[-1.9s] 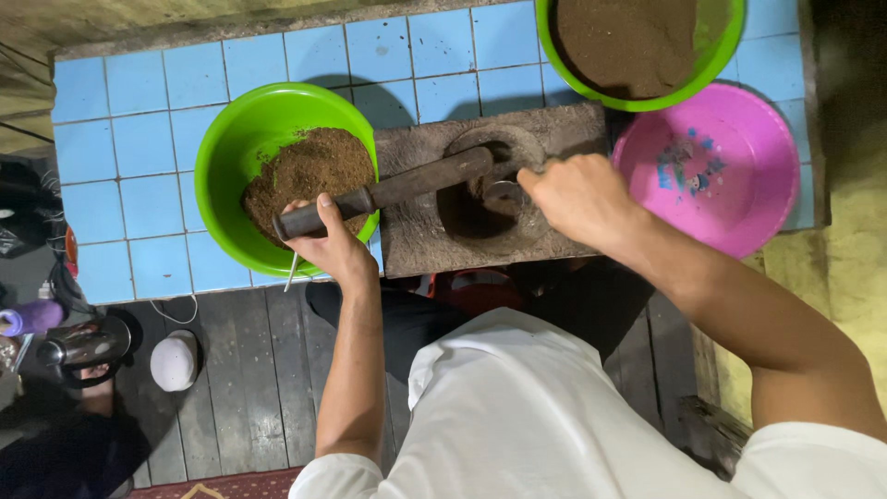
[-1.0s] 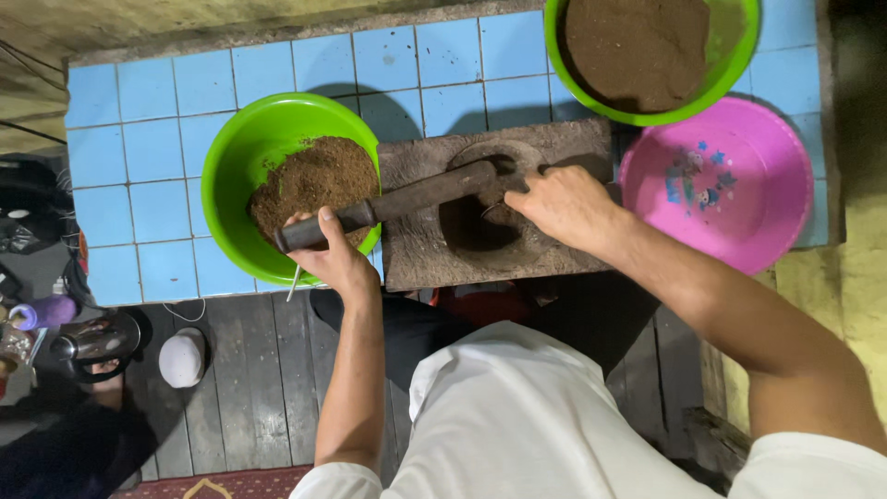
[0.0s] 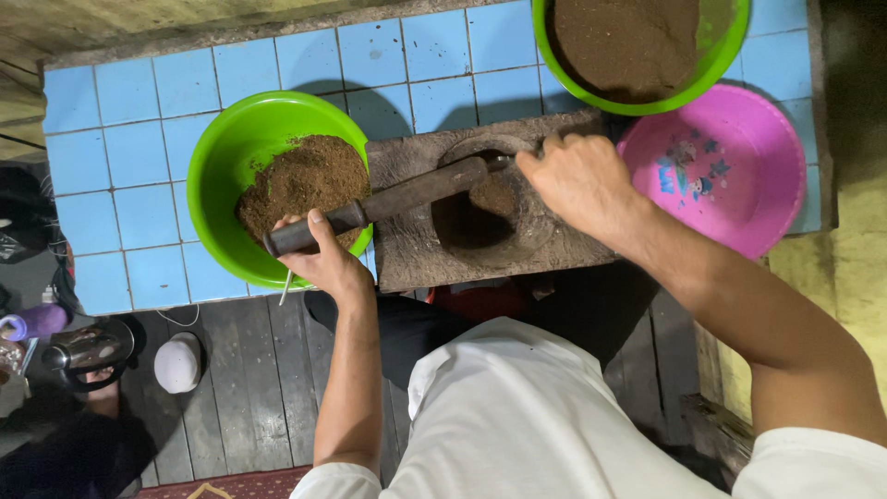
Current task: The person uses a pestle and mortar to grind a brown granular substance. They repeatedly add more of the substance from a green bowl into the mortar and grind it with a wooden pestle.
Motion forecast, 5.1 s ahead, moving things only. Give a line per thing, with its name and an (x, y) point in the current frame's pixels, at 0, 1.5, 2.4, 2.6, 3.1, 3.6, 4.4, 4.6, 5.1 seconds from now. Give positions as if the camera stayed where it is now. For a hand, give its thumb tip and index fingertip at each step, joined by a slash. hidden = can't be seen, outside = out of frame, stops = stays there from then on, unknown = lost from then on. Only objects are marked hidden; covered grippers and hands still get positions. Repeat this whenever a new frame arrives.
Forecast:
metal spoon: (513, 158) (524, 158) (522, 200) (511, 197) (523, 201) (519, 211) (502, 166) (508, 193) (519, 192)
right hand: (544, 176)/(532, 173) (551, 168)/(537, 167) (548, 197)/(539, 200) (535, 199)/(525, 202) (549, 193)/(537, 195) (549, 210)/(544, 209) (535, 179)/(520, 175) (538, 192)/(525, 193) (547, 197)/(535, 194)

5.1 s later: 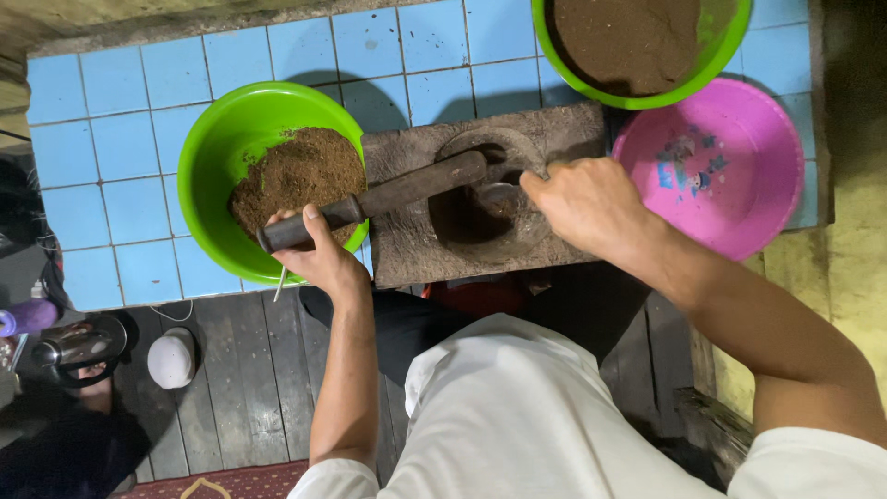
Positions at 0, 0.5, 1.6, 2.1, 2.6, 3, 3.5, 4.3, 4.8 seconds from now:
wooden pestle: (373, 201) (373, 202) (378, 209) (410, 225) (475, 213) (470, 230) (497, 228) (472, 230) (462, 237)
metal spoon: (518, 187) (505, 158) (542, 185) (516, 83) (515, 74) (528, 64) (521, 69) (517, 71) (514, 74)
left hand: (313, 211)/(278, 220) (315, 210)/(278, 220) (284, 216)/(281, 227) (315, 203)/(342, 230) (478, 185)/(465, 213) (462, 210)/(449, 250) (520, 207)/(491, 237) (481, 206)/(479, 248) (431, 230)/(428, 268)
right hand: (547, 192)/(534, 188) (540, 169)/(524, 166) (579, 191)/(570, 188) (556, 117)/(540, 112) (551, 113)/(537, 107) (550, 107)/(540, 96) (553, 110)/(537, 99) (547, 109)/(535, 101) (547, 110)/(535, 107)

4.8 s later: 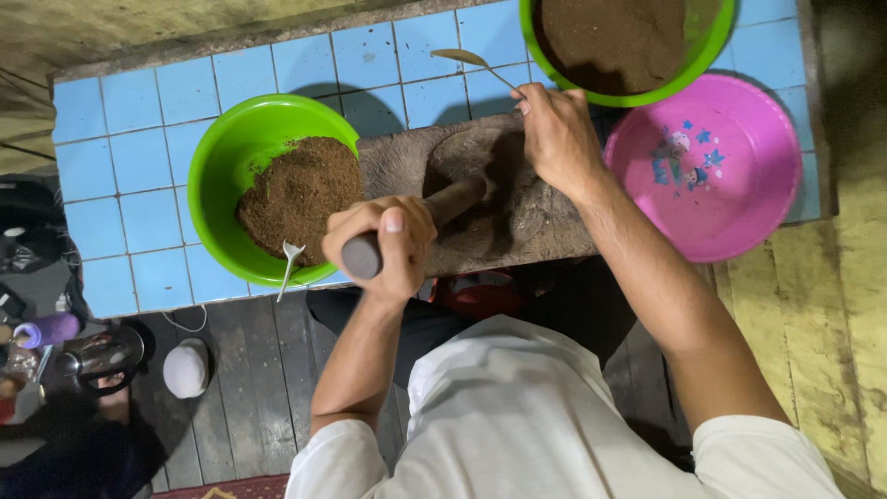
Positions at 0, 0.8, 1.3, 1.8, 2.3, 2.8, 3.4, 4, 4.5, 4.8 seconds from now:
wooden pestle: (431, 215) (435, 232) (456, 217) (415, 218) (427, 212) (446, 200) (422, 204) (425, 214) (444, 209) (435, 220)
left hand: (398, 207)/(402, 248) (416, 220)/(406, 261) (455, 207)/(447, 244) (384, 214)/(391, 255) (398, 189)/(405, 230) (448, 172)/(449, 216) (368, 221)/(384, 258) (386, 190)/(401, 227) (434, 175)/(432, 219) (407, 202)/(416, 240)

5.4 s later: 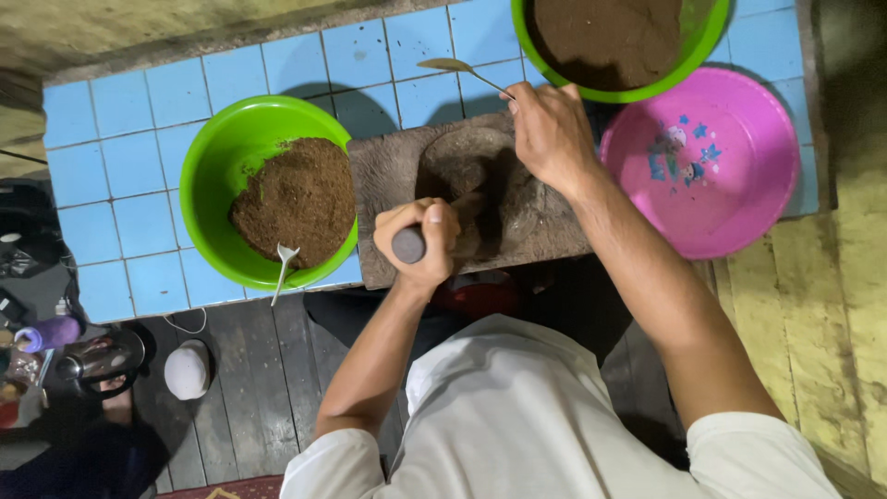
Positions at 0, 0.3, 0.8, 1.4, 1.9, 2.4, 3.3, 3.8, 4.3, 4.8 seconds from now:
wooden pestle: (442, 219) (425, 229) (450, 221) (436, 222) (431, 229) (441, 208) (436, 203) (405, 222) (427, 218) (439, 203)
left hand: (435, 203)/(433, 242) (400, 221)/(400, 258) (461, 201)/(443, 236) (436, 218)/(417, 254) (422, 210)/(417, 249) (455, 180)/(434, 221) (431, 176)/(429, 223) (362, 225)/(374, 263) (403, 194)/(405, 234) (426, 201)/(416, 231)

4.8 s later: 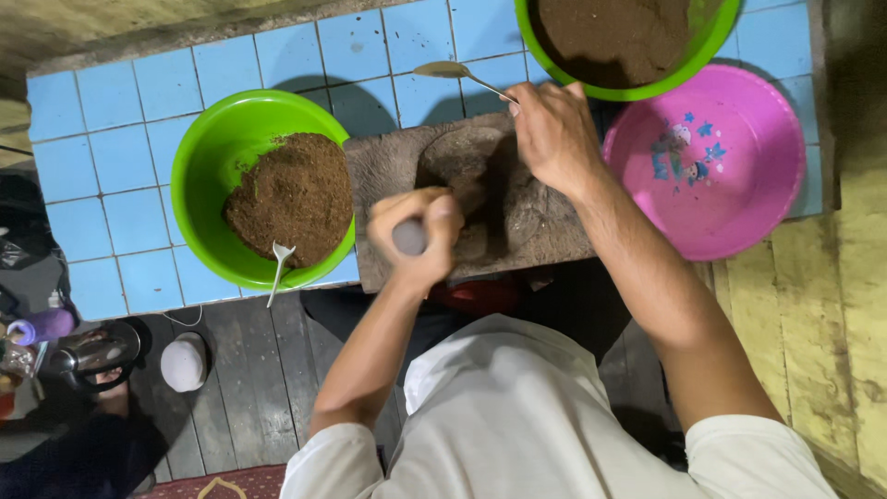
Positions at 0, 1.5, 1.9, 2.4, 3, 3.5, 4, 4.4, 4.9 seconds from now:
wooden pestle: (442, 213) (420, 258) (443, 221) (424, 250) (458, 244) (449, 237) (429, 244) (438, 214) (432, 243)
left hand: (429, 213)/(418, 241) (384, 282)/(395, 317) (427, 213)/(422, 249) (405, 283)/(400, 307) (468, 269)/(450, 288) (469, 242)/(449, 275) (421, 233)/(412, 271) (453, 193)/(439, 235) (422, 229)/(410, 264)

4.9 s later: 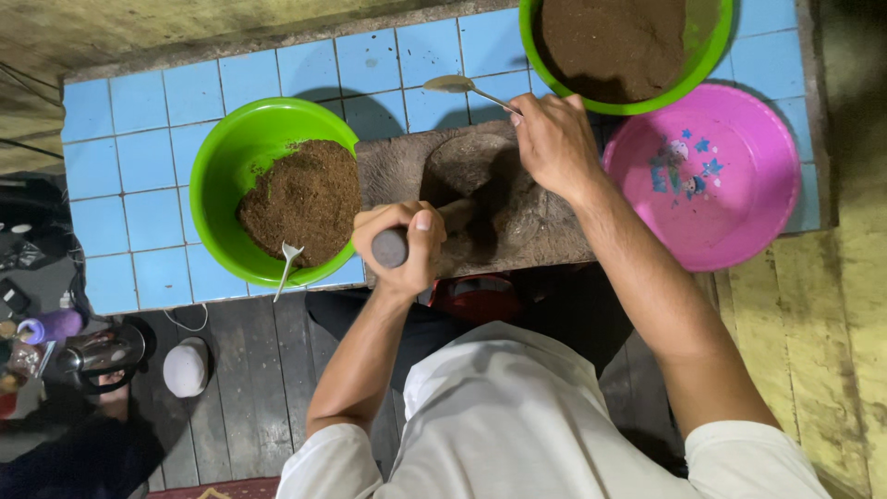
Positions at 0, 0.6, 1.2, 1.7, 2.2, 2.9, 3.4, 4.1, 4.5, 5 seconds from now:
wooden pestle: (434, 225) (450, 224) (443, 217) (426, 228) (442, 211) (442, 222) (437, 232) (449, 231) (448, 224) (459, 237)
left hand: (424, 209)/(412, 246) (461, 203)/(444, 237) (446, 194)/(437, 234) (399, 213)/(399, 251) (438, 186)/(428, 229) (416, 216)/(416, 233) (418, 228)/(413, 261) (441, 232)/(437, 262) (447, 249)/(432, 273) (463, 249)/(451, 276)

